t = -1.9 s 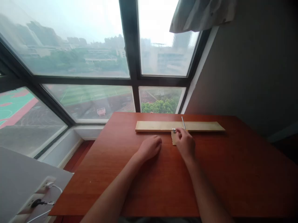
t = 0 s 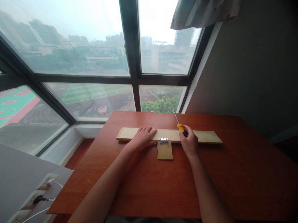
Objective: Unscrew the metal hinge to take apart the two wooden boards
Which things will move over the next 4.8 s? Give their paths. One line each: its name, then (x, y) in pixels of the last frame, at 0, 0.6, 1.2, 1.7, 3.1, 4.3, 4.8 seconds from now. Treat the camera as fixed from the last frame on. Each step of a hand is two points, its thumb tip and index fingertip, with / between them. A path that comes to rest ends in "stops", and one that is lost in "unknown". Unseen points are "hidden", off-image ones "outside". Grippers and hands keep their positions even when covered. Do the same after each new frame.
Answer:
yellow and black screwdriver: (180, 127) (177, 128) (176, 129) (175, 135) (176, 134) (160, 129) (159, 129)
two wooden boards joined by a metal hinge: (164, 136) (159, 140) (159, 141) (158, 141) (158, 137) (156, 137) (156, 137)
left hand: (156, 142)/(158, 132) (150, 145)/(151, 132) (157, 154)/(153, 148) (159, 153)/(156, 150) (160, 152)/(159, 142) stops
right hand: (181, 131)/(182, 126) (178, 131)/(179, 127) (176, 131)/(178, 128) (177, 137)/(178, 134) (182, 127)/(183, 119) (155, 119)/(168, 119) (162, 124)/(160, 116)

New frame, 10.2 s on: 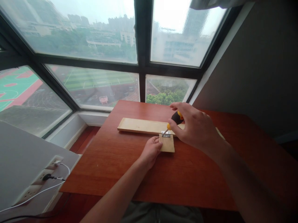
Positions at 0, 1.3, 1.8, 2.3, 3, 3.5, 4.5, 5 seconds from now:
yellow and black screwdriver: (172, 122) (171, 124) (172, 123) (172, 122) (173, 123) (173, 122) (179, 125) (183, 124)
right hand: (173, 119)/(171, 107) (170, 116)/(170, 109) (174, 119)/(170, 106) (173, 121)/(169, 107) (177, 118)/(172, 108) (178, 120)/(172, 107) (182, 119)/(182, 113) (188, 117)/(188, 113)

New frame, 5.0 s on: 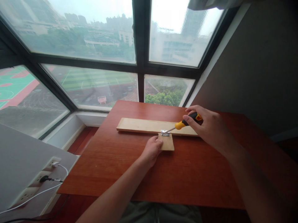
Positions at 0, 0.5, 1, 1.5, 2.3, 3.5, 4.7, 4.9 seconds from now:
yellow and black screwdriver: (182, 124) (182, 124) (182, 123) (183, 122) (183, 122) (182, 122) (175, 121) (176, 120)
right hand: (186, 117)/(186, 113) (188, 115)/(187, 112) (188, 114)/(187, 111) (190, 115)/(188, 110) (188, 112)/(190, 113) (188, 120)/(186, 111) (177, 113)/(179, 107) (180, 116)/(176, 107)

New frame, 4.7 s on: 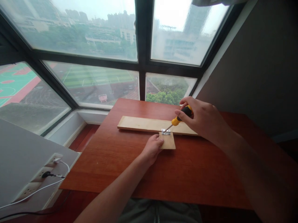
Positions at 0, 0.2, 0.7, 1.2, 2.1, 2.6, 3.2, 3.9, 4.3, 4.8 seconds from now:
right hand: (179, 112)/(180, 106) (182, 115)/(178, 106) (181, 115)/(178, 106) (180, 113)/(178, 105) (178, 112)/(176, 102) stops

